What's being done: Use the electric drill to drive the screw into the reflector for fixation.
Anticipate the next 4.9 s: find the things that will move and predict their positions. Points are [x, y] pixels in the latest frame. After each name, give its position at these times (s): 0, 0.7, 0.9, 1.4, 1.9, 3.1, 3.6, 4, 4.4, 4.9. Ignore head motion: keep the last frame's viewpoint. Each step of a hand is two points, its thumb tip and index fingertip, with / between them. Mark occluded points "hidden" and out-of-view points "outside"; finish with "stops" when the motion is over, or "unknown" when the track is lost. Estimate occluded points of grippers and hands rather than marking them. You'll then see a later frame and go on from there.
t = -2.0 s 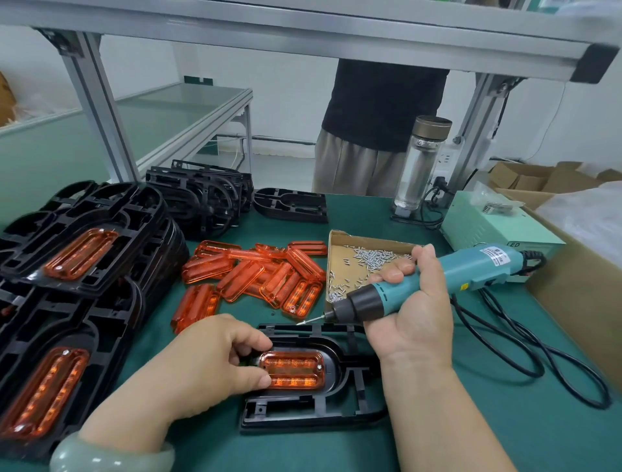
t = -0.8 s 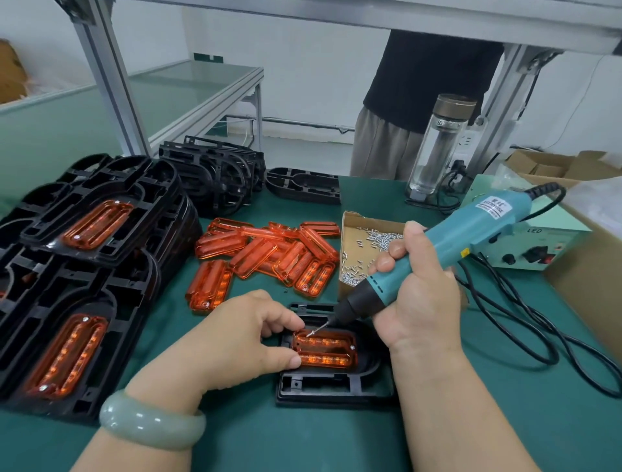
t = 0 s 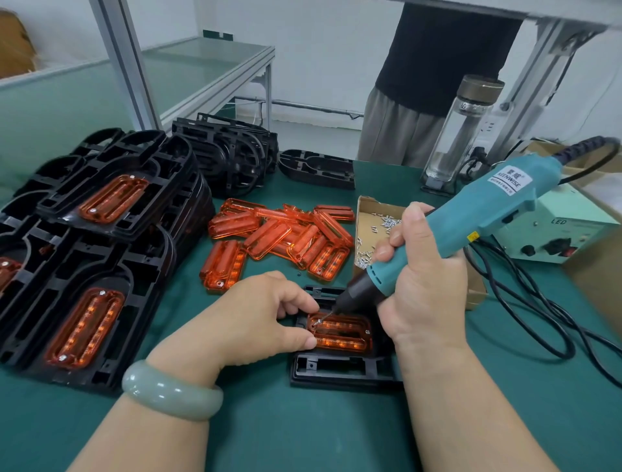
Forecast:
teal electric screwdriver: [449, 228] [445, 212] [432, 198] [398, 179] [405, 180] [416, 190] [430, 198] [435, 200] [436, 199] [464, 197]
right hand: [404, 205]/[410, 214] [381, 209]/[388, 200] [361, 205]/[370, 192] [330, 203]/[323, 182] [337, 210]/[337, 188] [339, 220]/[347, 198] [362, 214]/[362, 197] [369, 212]/[365, 194] [370, 214]/[366, 195] [408, 200]/[389, 184]

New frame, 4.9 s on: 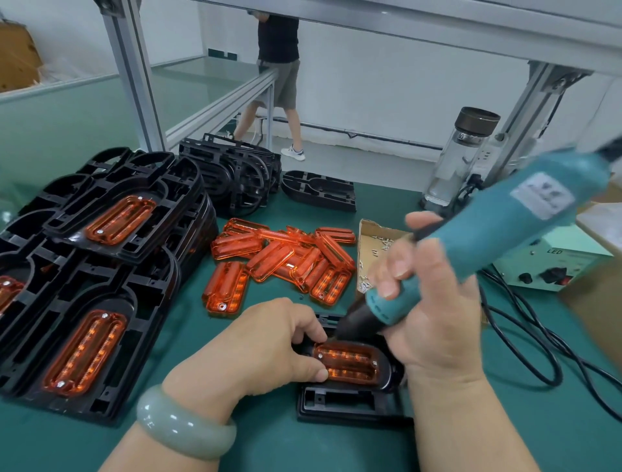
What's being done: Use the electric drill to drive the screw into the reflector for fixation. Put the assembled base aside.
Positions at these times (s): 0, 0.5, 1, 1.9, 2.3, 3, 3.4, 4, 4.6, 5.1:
teal electric screwdriver: [471, 238] [499, 265] [489, 272] [446, 274] [442, 272] [439, 271] [437, 272] [434, 272] [434, 273] [439, 268]
black plastic base: [356, 373] [366, 375] [370, 377] [124, 189] [134, 207] [130, 198] [133, 201] [151, 198] [123, 209] [123, 209]
orange reflector: [346, 363] [348, 364] [351, 371] [116, 193] [128, 215] [130, 201] [136, 207] [124, 213] [111, 220] [111, 220]
left hand: [333, 372]/[326, 343] [374, 405]/[373, 308] [383, 420]/[383, 316] [173, 197]/[92, 141] [177, 215]/[106, 171] [177, 203]/[102, 155] [187, 222]/[107, 161] [194, 219]/[137, 159] [358, 243]/[351, 205] [335, 203]/[327, 182]
right hand: [419, 241]/[398, 220] [498, 236]/[476, 227] [501, 237]/[477, 231] [449, 236]/[429, 235] [443, 237]/[421, 235] [434, 238]/[415, 235] [434, 237]/[414, 236] [427, 239]/[408, 238] [420, 242]/[406, 242] [422, 244]/[401, 244]

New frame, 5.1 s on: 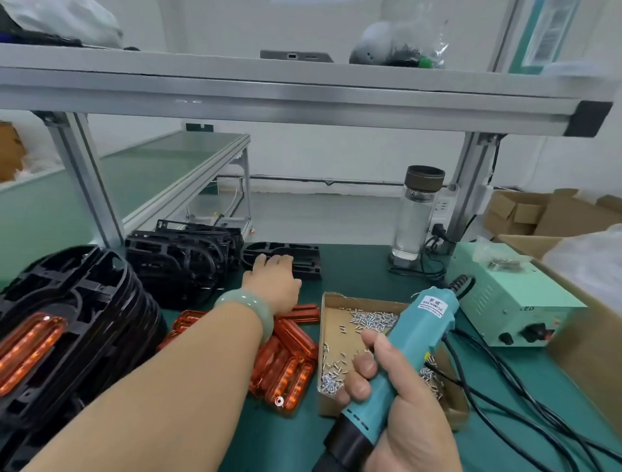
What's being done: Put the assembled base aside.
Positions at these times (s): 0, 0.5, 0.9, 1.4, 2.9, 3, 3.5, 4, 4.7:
teal electric screwdriver: [397, 365] [395, 361] [399, 363] [419, 364] [407, 374] [419, 372] [423, 372] [418, 374] [415, 371]
black plastic base: [282, 259] [286, 274] [285, 277] [287, 320] [260, 357] [254, 385] outside outside outside
left hand: [296, 277]/[287, 254] [288, 289]/[288, 273] [281, 283]/[288, 275] [277, 351]/[301, 322] [221, 368]/[222, 333] [210, 367]/[218, 342] [268, 413]/[285, 421] [284, 419]/[286, 416] outside/[301, 399]
right hand: [371, 339]/[355, 334] [368, 345]/[348, 333] [369, 341]/[356, 343] [395, 334]/[378, 329] [380, 341]/[363, 336] [396, 336]/[376, 332] [406, 332]/[386, 325] stops

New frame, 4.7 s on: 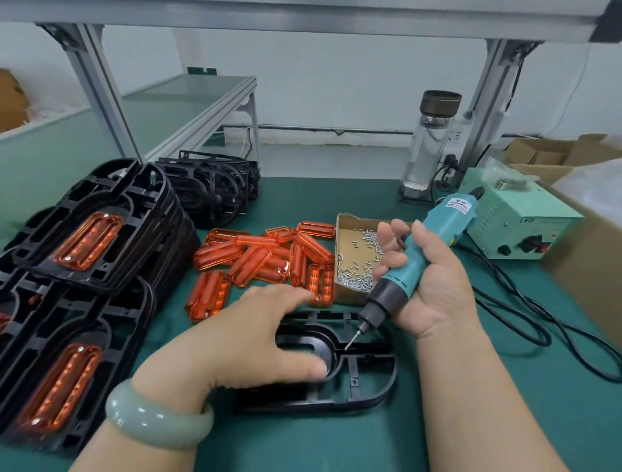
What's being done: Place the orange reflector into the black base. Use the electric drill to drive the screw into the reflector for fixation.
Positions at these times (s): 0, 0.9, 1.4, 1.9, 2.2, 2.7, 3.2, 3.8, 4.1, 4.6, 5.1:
teal electric screwdriver: [418, 255] [414, 258] [411, 259] [394, 263] [383, 261] [385, 260] [401, 257] stops
orange reflector: [296, 265] [272, 263] [300, 269] [305, 264] [310, 268] [322, 272] [300, 293] [277, 334] [283, 346] [288, 353] [284, 353]
left hand: [324, 372]/[320, 284] [274, 263]/[278, 241] [279, 263]/[285, 245] [290, 268]/[287, 241] [294, 269]/[290, 250] [313, 275]/[312, 265] [293, 314]/[310, 261] [270, 351]/[291, 292] [274, 361]/[298, 324] [284, 363]/[301, 358] [277, 357]/[285, 356]
right hand: [409, 221]/[395, 223] [403, 224]/[393, 224] [397, 226]/[385, 225] [380, 227]/[365, 226] [365, 232]/[349, 228] [374, 229]/[352, 224] [390, 228]/[368, 223] [392, 225]/[372, 224] [389, 226]/[369, 224] stops

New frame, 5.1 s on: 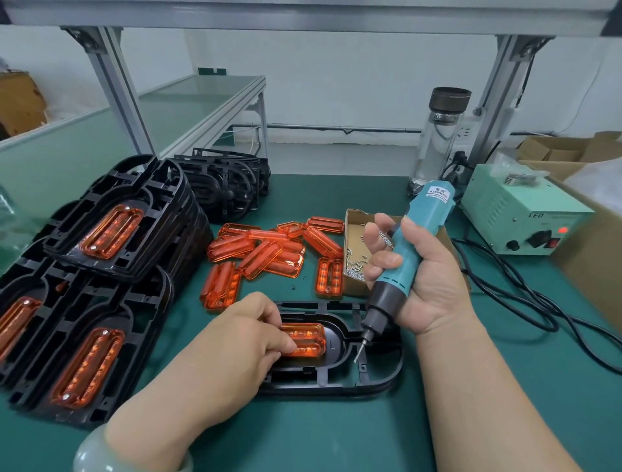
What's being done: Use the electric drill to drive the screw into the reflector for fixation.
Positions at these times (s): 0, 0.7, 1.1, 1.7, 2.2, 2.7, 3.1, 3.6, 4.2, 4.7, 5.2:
teal electric screwdriver: [408, 250] [408, 250] [407, 249] [412, 250] [419, 247] [428, 243] [430, 243] [431, 243] [432, 243] [432, 243] [415, 245]
orange reflector: [295, 340] [298, 340] [299, 346] [311, 346] stops
left hand: [289, 344]/[296, 343] [298, 329]/[313, 319] [304, 331]/[318, 321] [317, 333]/[331, 328] [328, 269]/[339, 263] [390, 249]/[399, 255] [402, 248]/[408, 256] [376, 245]/[381, 250] [361, 244]/[382, 242] [362, 228]/[368, 222] [292, 234]/[303, 232]
right hand: [396, 219]/[378, 217] [396, 220]/[377, 217] [394, 219]/[375, 218] [401, 218]/[381, 218] [406, 215]/[389, 217] [421, 211]/[400, 213] [426, 210]/[403, 208] [428, 210]/[404, 208] [428, 210]/[404, 210] [427, 210]/[402, 212] [407, 212]/[390, 217]

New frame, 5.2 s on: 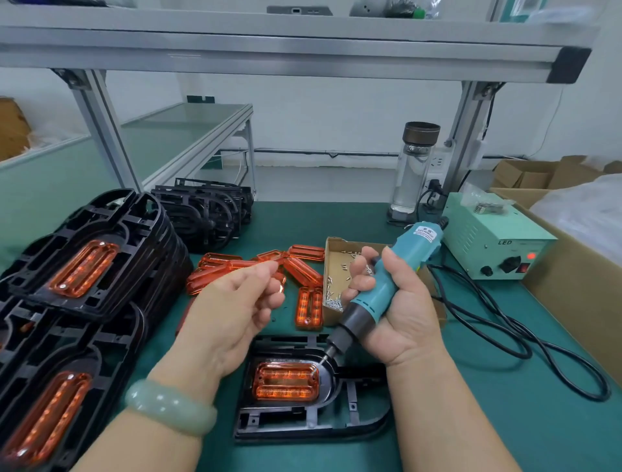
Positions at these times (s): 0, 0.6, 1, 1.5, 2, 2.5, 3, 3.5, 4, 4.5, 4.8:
teal electric screwdriver: [389, 277] [378, 277] [384, 285] [401, 282] [403, 279] [399, 280] [402, 280] [403, 278] [410, 273] [407, 278] [407, 278]
left hand: [269, 267]/[281, 265] [250, 309]/[253, 295] [246, 311]/[246, 291] [248, 306]/[260, 306] [264, 319]/[274, 311] [270, 327]/[269, 309] [272, 319]/[284, 314] [272, 324]/[287, 316] [270, 318]/[284, 314] [269, 311]/[280, 316] [271, 312]/[280, 312]
right hand: [380, 246]/[365, 249] [375, 247]/[369, 254] [372, 246]/[366, 249] [408, 243]/[396, 238] [406, 243]/[396, 237] [401, 246]/[394, 237] [397, 247]/[397, 234] [393, 248]/[398, 233] [402, 245]/[398, 228] [399, 245]/[392, 232] [402, 245]/[396, 233]

